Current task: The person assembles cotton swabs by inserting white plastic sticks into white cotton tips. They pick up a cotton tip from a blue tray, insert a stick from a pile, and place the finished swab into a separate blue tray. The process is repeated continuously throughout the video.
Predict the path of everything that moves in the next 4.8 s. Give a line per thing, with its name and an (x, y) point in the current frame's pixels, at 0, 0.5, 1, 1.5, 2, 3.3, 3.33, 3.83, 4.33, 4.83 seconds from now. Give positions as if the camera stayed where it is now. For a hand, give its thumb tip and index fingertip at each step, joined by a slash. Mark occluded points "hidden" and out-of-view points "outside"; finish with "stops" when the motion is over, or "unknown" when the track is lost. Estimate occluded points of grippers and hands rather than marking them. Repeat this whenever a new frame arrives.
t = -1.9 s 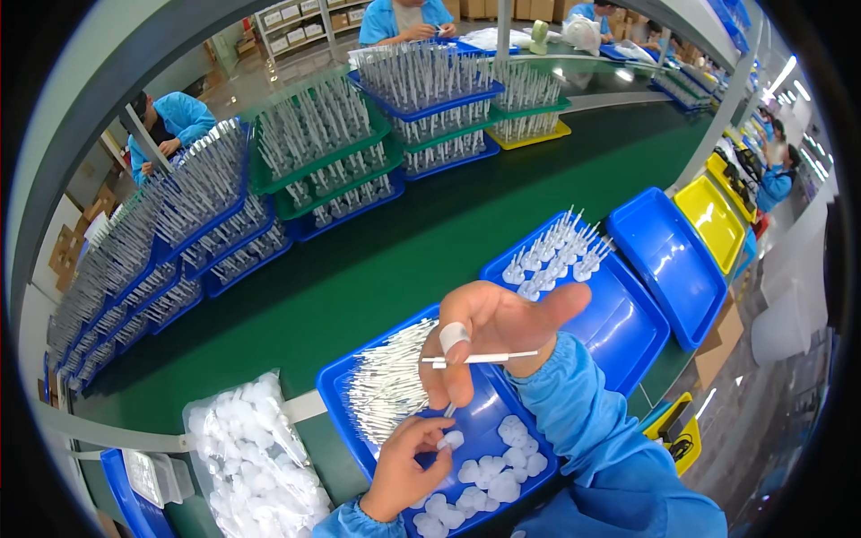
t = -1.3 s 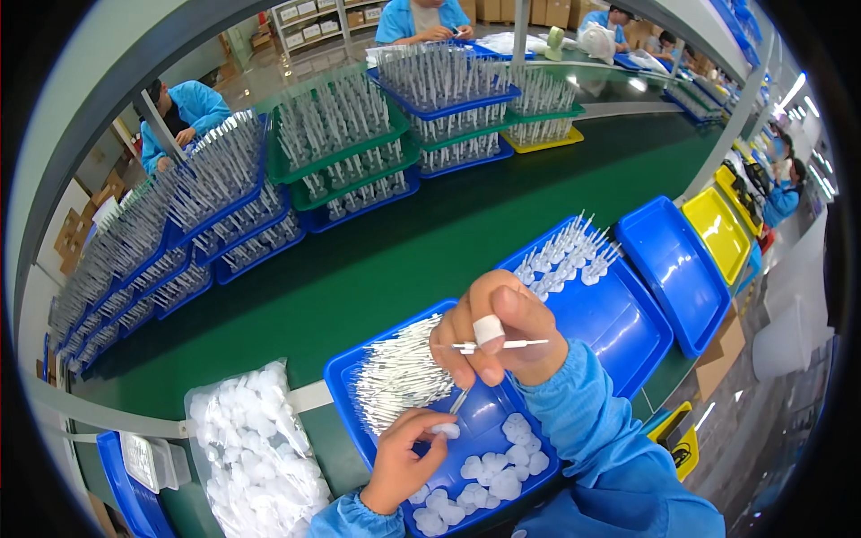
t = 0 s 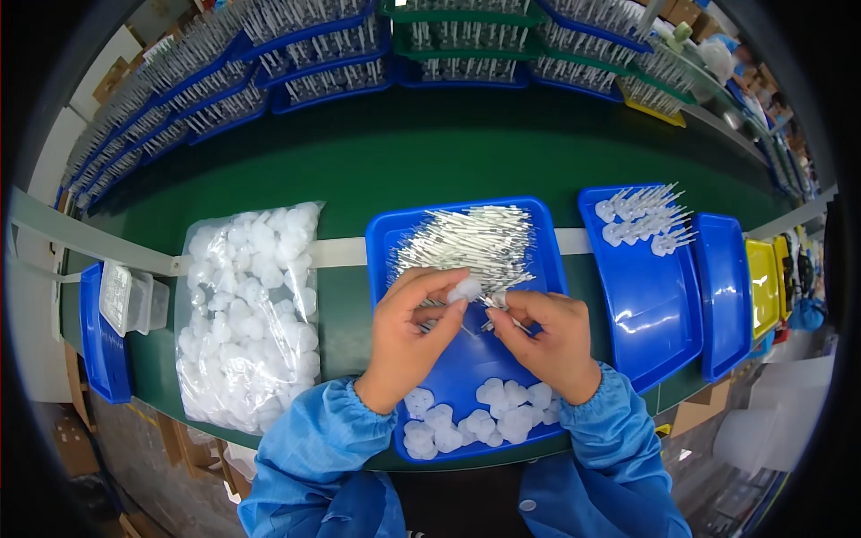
white plastic disc base: (464, 291) (468, 306) (463, 313) (470, 316) (476, 330) (444, 300) (445, 299) (444, 299) (456, 311) (457, 323)
thin white stick: (509, 316) (484, 313) (465, 317) (445, 321) hidden (462, 344) (464, 341) (456, 327) (467, 348) (468, 339)
thin white stick: hidden hidden hidden hidden hidden (492, 325) (493, 325) (489, 322) (475, 317) hidden
left hand: (460, 307)/(465, 270) (466, 319)/(480, 284) (456, 327)/(470, 291) (474, 339)/(469, 289) (473, 344)/(488, 303) (442, 316)/(445, 280) (442, 317)/(444, 280) (436, 315)/(446, 281) (446, 324)/(457, 293) (448, 331)/(459, 303)
right hand: (489, 316)/(500, 302) (482, 321)/(485, 326) (479, 324)/(485, 317) (487, 323)/(493, 304) (487, 327)/(488, 304) (488, 332)/(485, 313) (489, 331)/(486, 313) (480, 326)/(486, 311) (469, 331)/(474, 327) (469, 324)/(478, 325)

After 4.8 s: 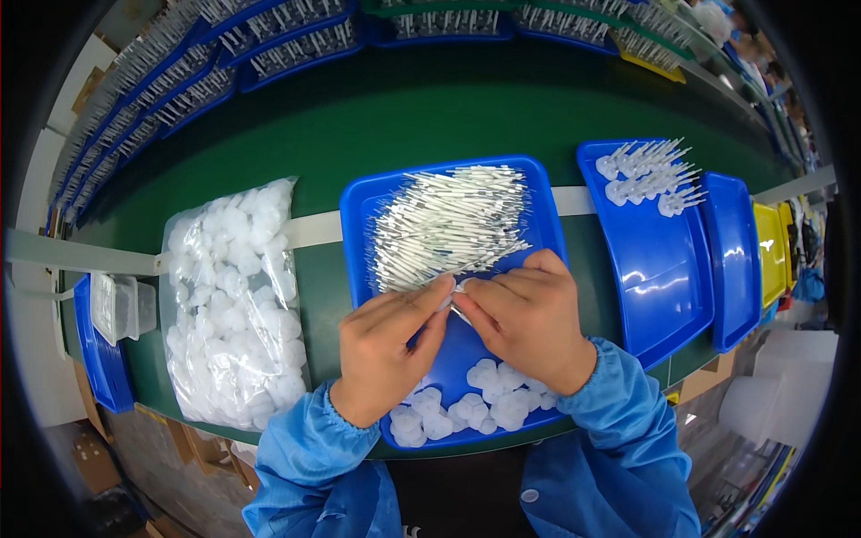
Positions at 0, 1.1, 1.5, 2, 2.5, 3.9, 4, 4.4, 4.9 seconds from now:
white plastic disc base: (448, 299) (464, 322) (452, 327) (437, 333) (443, 298) (431, 284) (435, 285) (440, 292) (441, 302)
thin white stick: (461, 316) hidden hidden (412, 377) (451, 343) (445, 328) (448, 328) (451, 332) (458, 334)
thin white stick: hidden hidden hidden (446, 374) (479, 339) (450, 325) (454, 328) (462, 333) (464, 332)
left hand: (439, 307)/(449, 276) (462, 334)/(469, 290) (469, 347)/(480, 305) (440, 335)/(443, 303) (430, 331)/(451, 270) (418, 308)/(430, 266) (419, 309)/(431, 266) (424, 313)/(438, 270) (421, 322)/(442, 281)
right hand: (462, 298)/(472, 298) (467, 326)/(471, 286) (478, 334)/(480, 298) (511, 303)/(499, 287) (472, 311)/(476, 290) (482, 314)/(478, 297) (483, 312)/(479, 295) (462, 312)/(471, 302) (460, 309)/(469, 302)

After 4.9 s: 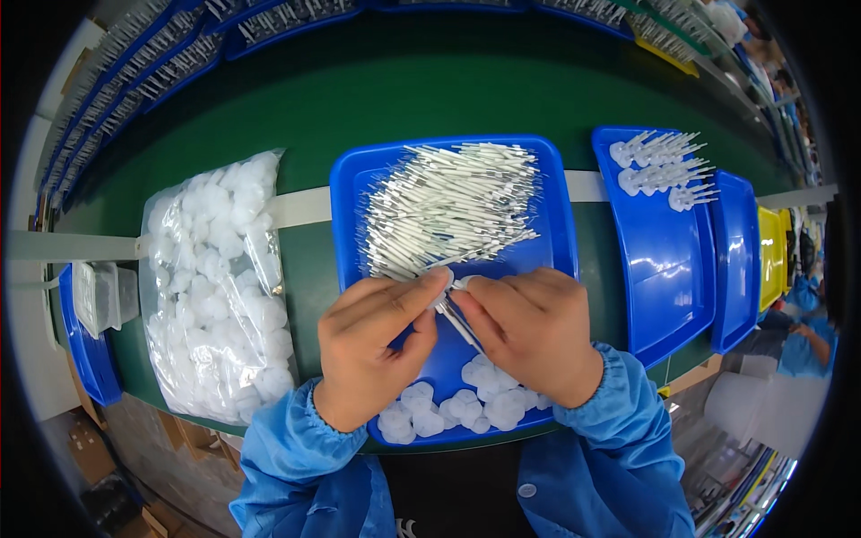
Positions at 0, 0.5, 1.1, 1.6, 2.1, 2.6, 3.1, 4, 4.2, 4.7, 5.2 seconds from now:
white plastic disc base: (441, 292) (444, 288) (461, 313) (473, 319) (498, 332) (542, 299) (653, 231) (333, 351) (350, 334) (395, 329) (397, 329)
thin white stick: (459, 328) (472, 327) (470, 309) (469, 294) (537, 259) (592, 228) (633, 203) (315, 370) (342, 350) (430, 281) (432, 282)
thin white stick: (465, 325) (479, 326) (481, 301) (482, 282) (546, 256) (598, 234) (637, 216) hidden hidden (453, 301) (435, 322)
thin white stick: hidden hidden hidden hidden hidden hidden hidden (443, 279) (455, 290) (497, 331) (470, 330)
left hand: (418, 312)/(444, 269) (438, 321)/(445, 270) (456, 331)/(462, 291) (452, 336)/(472, 275) (465, 343)/(487, 313) (455, 336)/(468, 312) (445, 341)/(460, 313) (341, 372)/(320, 324) (357, 358)/(336, 307) (402, 351)/(391, 292) (400, 352)/(395, 295)
right hand: (461, 300)/(471, 292) (465, 306)/(472, 291) (474, 308)/(476, 276) (495, 329)/(492, 307) (520, 340)/(515, 323) (555, 314)/(563, 304) (653, 249)/(661, 247) (471, 315)/(464, 300) (447, 289)/(448, 277) (489, 338)/(495, 314) (482, 338)/(483, 313)

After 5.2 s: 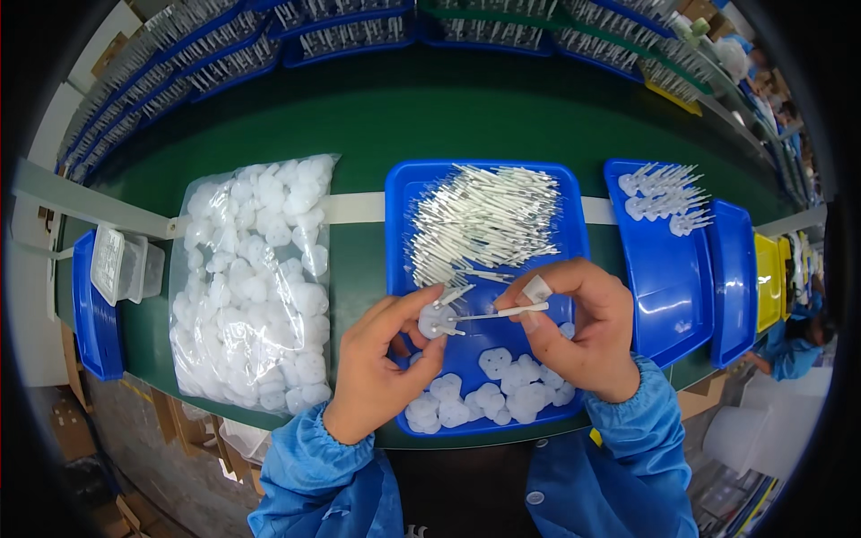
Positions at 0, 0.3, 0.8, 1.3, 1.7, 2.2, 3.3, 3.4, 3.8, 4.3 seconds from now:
white plastic disc base: (436, 320) (434, 319) (432, 330) (460, 341) (477, 335) (479, 326) (659, 241) (657, 239) (663, 227) (651, 211)
thin white stick: (456, 295) (457, 290) (472, 299) (492, 324) hidden hidden hidden (665, 230) hidden hidden
thin white stick: (456, 332) (457, 326) (485, 299) (491, 351) hidden hidden hidden (670, 240) hidden hidden
thin white stick: (509, 312) (509, 311) (485, 328) (507, 341) hidden hidden hidden hidden hidden hidden
left hand: (435, 344)/(438, 289) (433, 342)/(436, 288) (437, 342)/(443, 300) (464, 366)/(472, 312) (468, 356)/(476, 317) (445, 329)/(448, 319) (436, 345)/(445, 334) (436, 343)/(444, 333) (480, 383)/(510, 368) outside
right hand: (517, 320)/(521, 296) (523, 319)/(525, 295) (501, 335)/(505, 317) (501, 353)/(507, 336) (498, 356)/(507, 340) (492, 339)/(497, 309) (660, 260)/(667, 253) (660, 271)/(669, 258) (646, 251)/(650, 233) (620, 240)/(617, 218)

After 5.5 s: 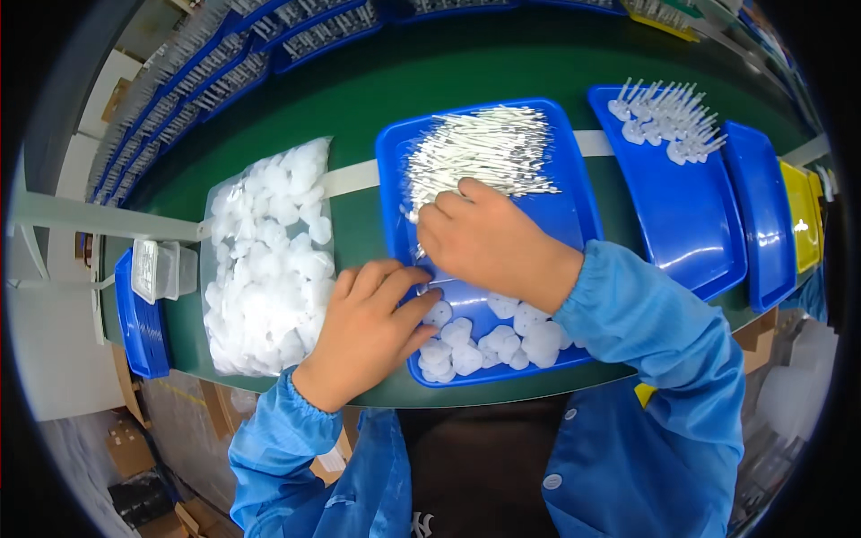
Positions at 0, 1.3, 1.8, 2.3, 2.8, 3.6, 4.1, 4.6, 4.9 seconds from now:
white plastic disc base: (437, 313) (442, 195) (459, 208) (464, 213) (457, 207) (459, 248) (430, 227) (429, 219) (429, 215)
thin white stick: hidden (503, 226) (488, 230) hidden hidden hidden (464, 288) (474, 266) (472, 260)
thin white stick: hidden hidden hidden hidden hidden (509, 208) (499, 204) (497, 244) (482, 243)
left hand: (425, 334)/(436, 300) (457, 230)/(456, 186) (465, 247)/(475, 195) (464, 251)/(473, 200) (472, 254)/(463, 204) (468, 296)/(480, 258) (446, 261)/(449, 218) (448, 255)/(443, 210) (447, 256)/(445, 210)
right hand: (451, 242)/(450, 236) (501, 238)/(499, 218) (486, 245)/(493, 248) (486, 234)/(491, 225) (498, 241)/(491, 196) (547, 272)/(543, 250) (541, 235)/(527, 207) (494, 260)/(494, 236) (493, 263)/(494, 240)

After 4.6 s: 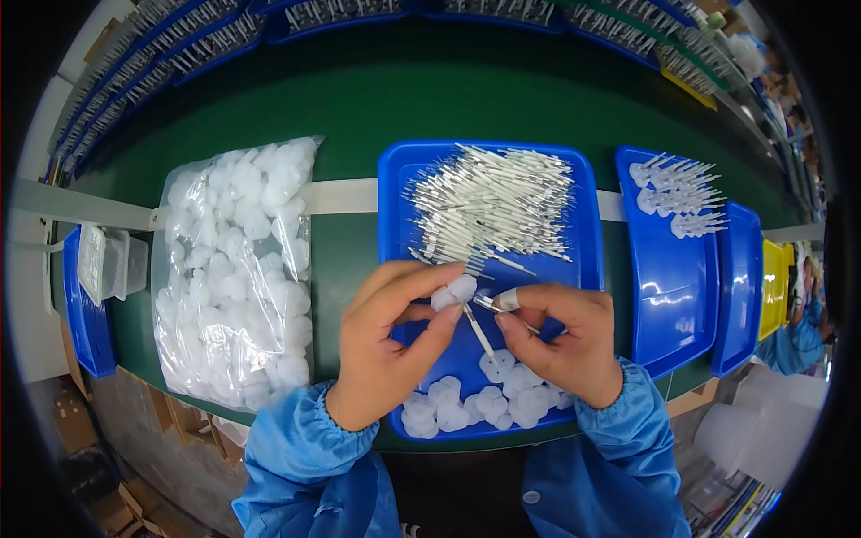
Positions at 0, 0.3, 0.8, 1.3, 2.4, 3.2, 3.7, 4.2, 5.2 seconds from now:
white plastic disc base: (453, 292) (453, 288) (470, 299) (464, 308) (489, 347) (459, 274) (458, 265) (467, 278) (475, 297)
thin white stick: (479, 332) (478, 326) (486, 336) (487, 337) hidden (458, 331) (457, 317) (476, 323) (492, 333)
thin white stick: (509, 313) (491, 308) (488, 305) hidden hidden (479, 325) (471, 320) (484, 321) (501, 329)
thin white stick: hidden hidden hidden hidden hidden (506, 302) (501, 296) (491, 290) hidden
left hand: (449, 313)/(455, 265) (447, 312)/(458, 267) (453, 316)/(475, 276) (452, 326)/(471, 285) (468, 374)/(470, 380) (436, 308)/(463, 251) (444, 293)/(457, 238) (445, 302)/(470, 258) (452, 321)/(476, 277)
right hand: (497, 323)/(503, 300) (495, 326)/(502, 303) (483, 325)/(490, 315) (484, 323)/(494, 305) (508, 359)/(509, 333) (499, 316)/(503, 291) (500, 312)/(505, 285) (491, 306)/(500, 296) (487, 304)/(495, 296)

